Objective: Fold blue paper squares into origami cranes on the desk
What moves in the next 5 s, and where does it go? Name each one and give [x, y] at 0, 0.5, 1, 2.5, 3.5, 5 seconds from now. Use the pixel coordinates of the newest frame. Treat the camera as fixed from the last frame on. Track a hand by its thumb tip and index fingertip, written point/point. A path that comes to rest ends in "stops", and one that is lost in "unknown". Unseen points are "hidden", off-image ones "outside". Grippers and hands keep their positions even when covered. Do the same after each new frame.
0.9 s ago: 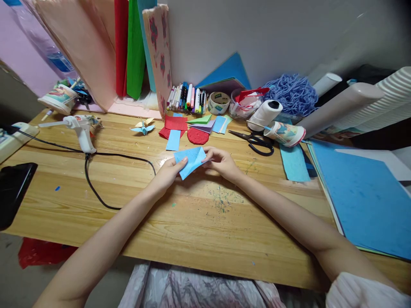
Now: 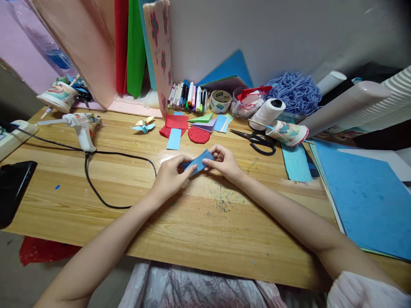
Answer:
light blue origami paper square: [199, 163] [199, 166] [199, 168] [199, 171] [199, 169] [198, 165]
left hand: [196, 166]/[197, 164] [197, 166]/[195, 169] [200, 169]/[197, 172] [200, 167]/[198, 176] [199, 166]/[193, 178] [200, 163]/[198, 169]
right hand: [202, 162]/[210, 157] [204, 156]/[207, 157] [204, 158]/[208, 158] [202, 160]/[205, 160] [202, 157]/[208, 162] [199, 163]/[205, 177]

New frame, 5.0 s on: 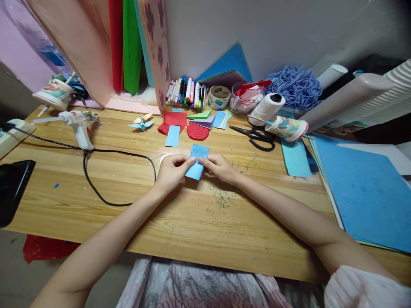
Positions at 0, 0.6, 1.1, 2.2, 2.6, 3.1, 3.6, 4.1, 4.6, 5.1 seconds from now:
light blue origami paper square: [197, 162] [198, 162] [197, 161] [194, 158] [191, 153] [194, 157] [197, 167] [201, 172] [195, 168] [197, 173]
left hand: [199, 159]/[197, 166] [200, 160]/[199, 166] [198, 158]/[197, 165] [195, 155]/[192, 167] [193, 155]/[187, 165] [201, 164]/[197, 165] [197, 163]/[195, 166] [200, 168]/[198, 172] [192, 161]/[188, 167] [196, 166]/[197, 168]
right hand: [198, 159]/[204, 174] [196, 163]/[203, 177] [197, 163]/[201, 177] [195, 170]/[201, 179] [199, 158]/[201, 166] [201, 157]/[200, 159] [199, 162]/[201, 162] [200, 166]/[208, 165] [207, 161]/[214, 163] [196, 168]/[204, 174]

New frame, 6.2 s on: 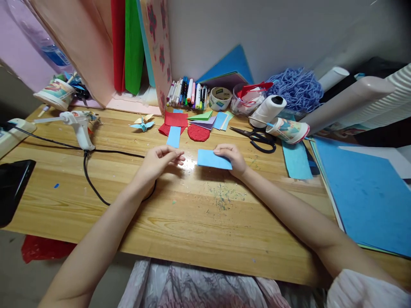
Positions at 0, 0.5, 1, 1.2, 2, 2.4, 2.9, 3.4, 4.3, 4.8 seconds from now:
light blue origami paper square: [214, 159] [201, 163] [198, 160] [199, 166] [193, 167] [193, 168] [198, 160] [198, 161] [197, 166] [199, 169]
left hand: [182, 152]/[183, 155] [203, 175]/[200, 156] [189, 153]/[189, 170] [199, 165]/[200, 168] [195, 164]/[197, 158] [194, 162]/[195, 156] [205, 174]/[197, 159] [197, 164]/[194, 167] [198, 168]/[196, 170] [199, 167]/[191, 180]
right hand: [215, 151]/[220, 157] [211, 153]/[202, 155] [204, 161]/[199, 154] [204, 164]/[198, 154] [200, 173]/[203, 165] [198, 175]/[196, 173] [201, 162]/[205, 164] [199, 164]/[205, 155] [201, 159]/[205, 158] [202, 158]/[201, 158]

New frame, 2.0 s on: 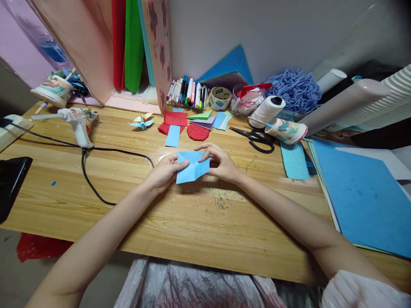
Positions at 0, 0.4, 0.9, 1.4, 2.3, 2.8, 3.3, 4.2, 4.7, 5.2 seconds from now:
light blue origami paper square: [192, 166] [192, 167] [197, 159] [198, 160] [196, 166] [198, 168] [196, 165] [199, 169] [198, 166] [197, 166]
left hand: [194, 163]/[196, 157] [193, 161]/[194, 155] [204, 173]/[196, 158] [196, 163]/[193, 166] [197, 167]/[194, 169] [198, 167]/[190, 179] [198, 163]/[196, 173] [203, 168]/[200, 177] [203, 166]/[197, 170] [202, 165]/[196, 170]
right hand: [199, 172]/[202, 165] [197, 174]/[195, 173] [200, 161]/[204, 163] [198, 163]/[204, 155] [200, 158]/[204, 157] [201, 157]/[200, 158] [201, 157]/[207, 164] [198, 159]/[204, 166] [198, 160]/[202, 170] [196, 165]/[206, 180]

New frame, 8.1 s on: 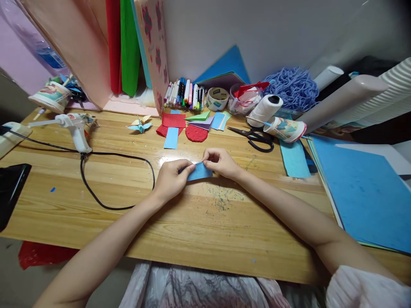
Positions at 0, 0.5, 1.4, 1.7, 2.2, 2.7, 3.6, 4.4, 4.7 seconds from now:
light blue origami paper square: [198, 171] [190, 167] [200, 167] [205, 157] [196, 167] [198, 167] [192, 155] [195, 157] [196, 156]
left hand: [194, 166]/[196, 172] [187, 161]/[188, 166] [188, 167]/[190, 171] [177, 149]/[179, 154] [191, 161]/[192, 163] [201, 176]/[198, 157] [180, 146]/[192, 157] [192, 161]/[191, 166] [194, 162]/[192, 167]
right hand: [204, 165]/[206, 164] [207, 154]/[204, 156] [201, 159]/[202, 162] [210, 149]/[212, 152] [201, 159]/[208, 167] [203, 153]/[204, 162] [202, 158]/[206, 160] [203, 160]/[202, 167] [204, 159]/[202, 169]

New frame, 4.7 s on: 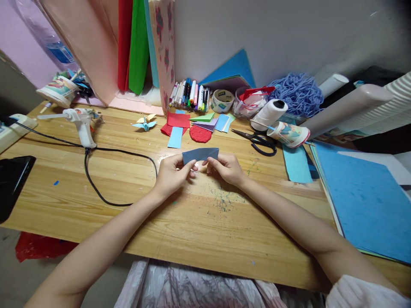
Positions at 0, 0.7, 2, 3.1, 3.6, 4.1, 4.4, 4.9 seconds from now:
light blue origami paper square: [200, 156] [199, 157] [201, 153] [203, 166] [200, 163] [199, 168] [198, 174] [200, 162]
left hand: [198, 162]/[196, 166] [196, 161]/[195, 166] [193, 156]/[196, 164] [203, 176]/[204, 174] [201, 168]/[202, 170] [203, 166]/[198, 179] [202, 165]/[196, 182] [206, 170]/[202, 172]
right hand: [208, 159]/[206, 169] [208, 161]/[206, 169] [209, 159]/[205, 158] [203, 171]/[205, 160] [204, 163]/[204, 165] [200, 168]/[204, 166] [198, 176]/[200, 180] [202, 166]/[203, 175]

